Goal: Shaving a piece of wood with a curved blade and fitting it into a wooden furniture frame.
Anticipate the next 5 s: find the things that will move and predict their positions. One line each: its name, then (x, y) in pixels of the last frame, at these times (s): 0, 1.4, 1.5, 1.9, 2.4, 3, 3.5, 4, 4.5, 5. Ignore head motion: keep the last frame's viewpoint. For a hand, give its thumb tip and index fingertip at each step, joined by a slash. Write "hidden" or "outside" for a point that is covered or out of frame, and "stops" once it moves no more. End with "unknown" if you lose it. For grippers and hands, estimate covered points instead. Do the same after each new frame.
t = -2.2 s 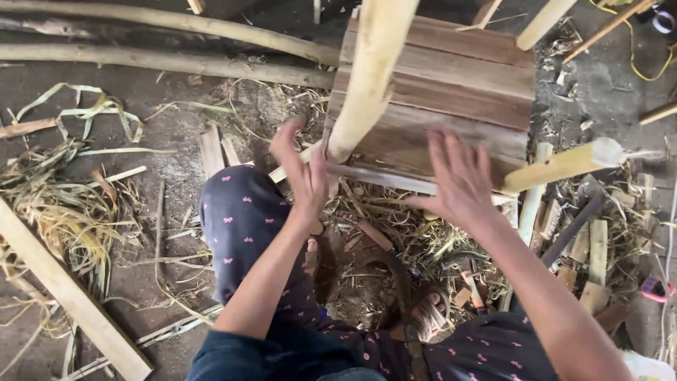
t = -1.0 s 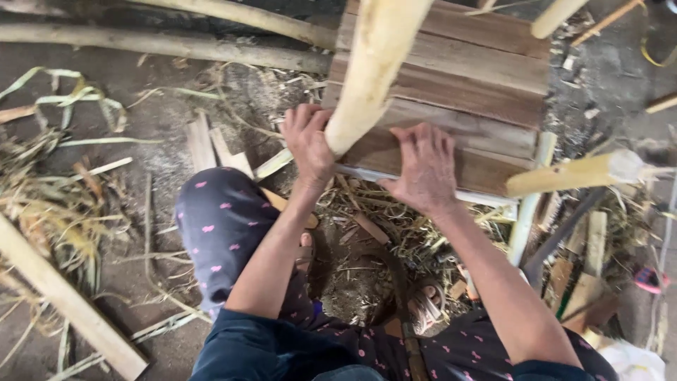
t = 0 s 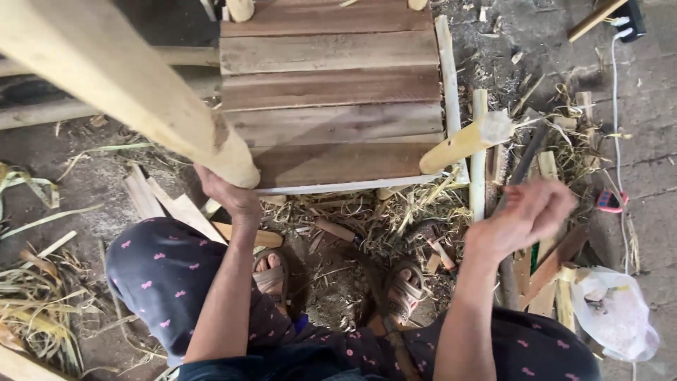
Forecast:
notched brown wooden plank: (338, 163) (328, 173) (328, 173) (340, 163) (332, 161) (340, 159) (338, 159) stops
left hand: (219, 171)/(210, 142) (214, 183)/(228, 147) (215, 185)/(229, 147) (198, 184)/(205, 154) unknown
right hand: (550, 191)/(535, 198) (456, 143)/(451, 133) (454, 142)/(449, 133) (424, 151)/(420, 134) (424, 151)/(429, 123) (429, 137)/(427, 124) (439, 140)/(438, 127) (436, 136)/(435, 121) (427, 121)/(431, 123) (436, 125)/(434, 123)

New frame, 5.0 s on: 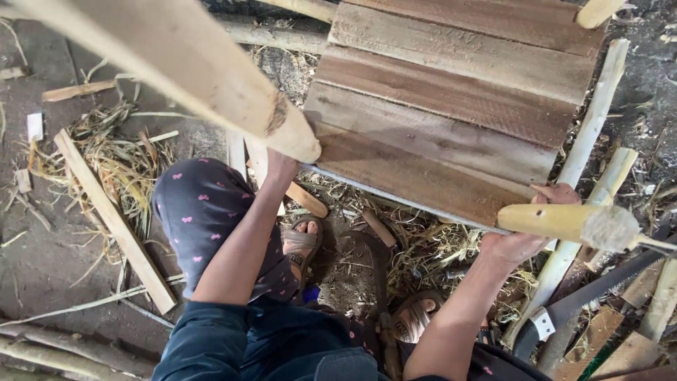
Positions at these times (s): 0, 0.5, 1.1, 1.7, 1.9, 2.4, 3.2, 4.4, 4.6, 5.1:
notched brown wooden plank: (410, 178) (409, 172) (404, 168) (400, 177) (389, 165) (401, 168) (365, 170) (343, 172) (341, 172) (413, 94)
left hand: (285, 112)/(280, 102) (293, 106)/(290, 96) (296, 108)/(294, 97) (301, 116)/(299, 104) (306, 118)/(305, 107) (298, 115)/(295, 105) (288, 106)/(291, 115) (261, 114)/(269, 106) (259, 115)/(267, 106) (241, 127)/(272, 110)
right hand: (550, 204)/(549, 198) (542, 218)/(565, 196) (560, 219)/(559, 187) (573, 232)/(546, 199) (584, 234)/(564, 200) (564, 283)/(567, 265) (316, 177)/(330, 139) (310, 173)/(336, 135) (304, 168)/(339, 130) (425, 58)/(420, 39)

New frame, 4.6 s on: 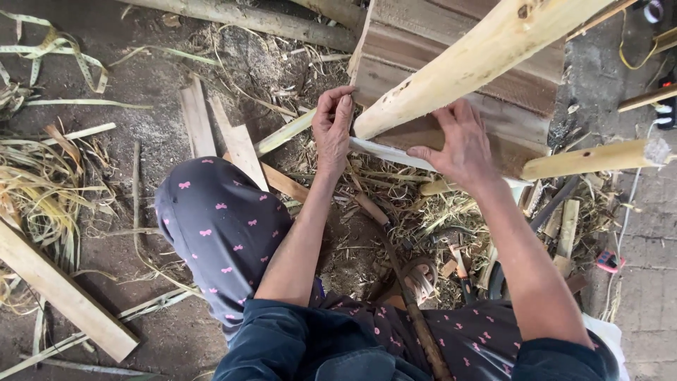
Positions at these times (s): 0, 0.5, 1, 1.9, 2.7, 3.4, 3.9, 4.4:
notched brown wooden plank: (444, 142) (568, 65) (626, 210) (525, 245) (510, 216) (600, 224) (566, 364) (537, 335)
curved sickle with wooden handle: (403, 284) (403, 284) (403, 284) (418, 280) (554, 320) (674, 333) outside (621, 351)
left hand: (348, 96)/(353, 88) (341, 106)/(357, 92) (551, 273)/(557, 215) (475, 296)/(496, 253) (487, 232)/(481, 211) (557, 249)/(552, 220) (609, 342)/(548, 356) (595, 333)/(551, 330)
right hand: (402, 143)/(430, 108) (583, 41)/(595, 26) (654, 219)/(652, 220) (409, 272)/(408, 262) (546, 341)/(535, 334) (615, 354)/(635, 338) (658, 364)/(648, 350) outside

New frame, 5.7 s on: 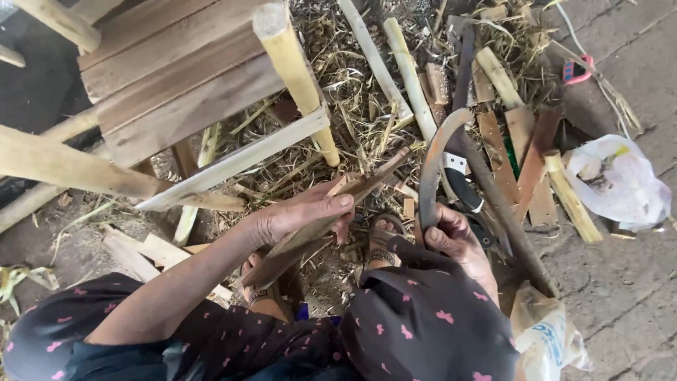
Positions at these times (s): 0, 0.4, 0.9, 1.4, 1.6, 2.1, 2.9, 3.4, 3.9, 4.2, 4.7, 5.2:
notched brown wooden plank: (317, 224) (317, 229) (361, 217) (349, 241) (368, 222) (352, 242) (316, 221) (310, 214) (289, 232) (305, 211) (281, 236) (302, 216)
curved sickle with wooden handle: (428, 190) (398, 187) (382, 195) (392, 197) (390, 199) (390, 196) (389, 200) (392, 200) (398, 195) (389, 199) (394, 201) (387, 200)
left hand: (353, 196)/(352, 183) (356, 227)/(366, 187) (345, 240)/(376, 197) (330, 262)/(364, 205) (347, 251)/(380, 196) (335, 270)/(372, 211) (344, 226)/(381, 194) (347, 220)/(379, 176) (352, 244)/(374, 193) (342, 213)/(375, 176) (324, 238)/(367, 194) (331, 223)/(374, 181)
right hand: (423, 236)/(423, 233) (391, 229)/(400, 155) (377, 243)/(397, 170) (378, 238)/(377, 210) (381, 242)/(411, 170) (379, 244)/(389, 206) (384, 247)/(405, 185) (380, 247)/(413, 173) (383, 247)/(397, 200) (382, 242)/(403, 184) (386, 248)/(395, 208) (384, 245)/(406, 182)

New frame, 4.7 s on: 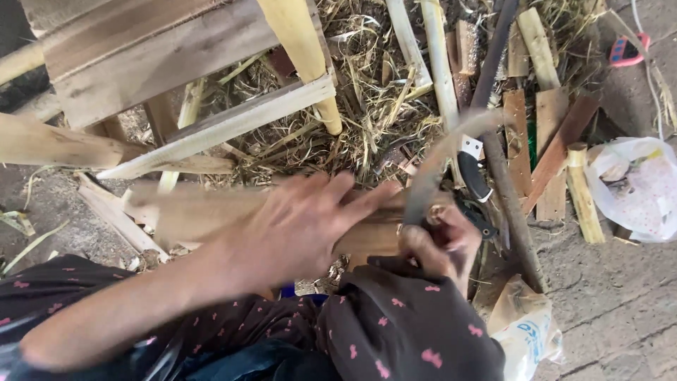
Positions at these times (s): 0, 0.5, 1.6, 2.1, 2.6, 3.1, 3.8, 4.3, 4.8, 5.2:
notched brown wooden plank: (286, 220) (312, 197) (287, 228) (281, 219) (381, 213) (372, 213) (372, 228) (381, 231) (373, 220) (374, 244)
curved sickle with wooden handle: (423, 188) (417, 189) (418, 191) (422, 187) (419, 195) (418, 191) (408, 192) (422, 196) (424, 193) (429, 191)
left hand: (336, 224)/(396, 181) (345, 206)/(407, 165) (320, 230)/(383, 184) (341, 210)/(396, 176) (357, 241)/(407, 186) (359, 243)/(408, 183) (351, 256)/(394, 198) (361, 273)/(409, 203) (368, 256)/(407, 200) (348, 280)/(396, 211)
right hand: (406, 243)/(421, 195) (409, 244)/(442, 168) (406, 235)/(409, 207) (410, 241)/(431, 192) (410, 243)/(442, 155) (411, 242)/(443, 159) (403, 244)/(420, 190) (418, 248)/(436, 177) (413, 243)/(449, 167) (411, 236)/(420, 202)

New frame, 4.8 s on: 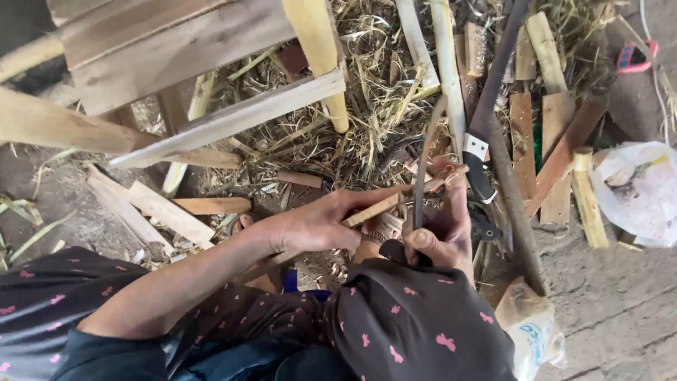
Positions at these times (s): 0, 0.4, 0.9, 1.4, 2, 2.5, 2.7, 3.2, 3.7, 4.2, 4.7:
notched brown wooden plank: (370, 212) (370, 234) (330, 206) (299, 231) (280, 228) (361, 248) (327, 202) (388, 203) (436, 124) (402, 176) (395, 172)
curved sickle with wooden handle: (420, 185) (426, 185) (425, 189) (426, 181) (421, 186) (406, 182) (425, 193) (424, 178) (438, 198) (416, 182) (411, 177)
left hand: (364, 247)/(403, 194) (344, 269)/(393, 203) (348, 219)/(410, 170) (356, 240)/(393, 184) (333, 222)/(393, 183) (348, 265)/(367, 194) (366, 208)/(375, 158) (358, 168)/(375, 175) (434, 126)/(432, 127) (407, 155)/(400, 160) (398, 162)/(394, 160)
right hand: (408, 234)/(445, 161) (407, 229)/(417, 196) (410, 242)/(458, 156) (412, 233)/(428, 181) (408, 236)/(430, 176) (395, 237)/(408, 179) (414, 240)/(440, 151) (422, 225)/(417, 178) (432, 274)/(437, 165) (418, 220)/(408, 156) (417, 209)/(398, 162)

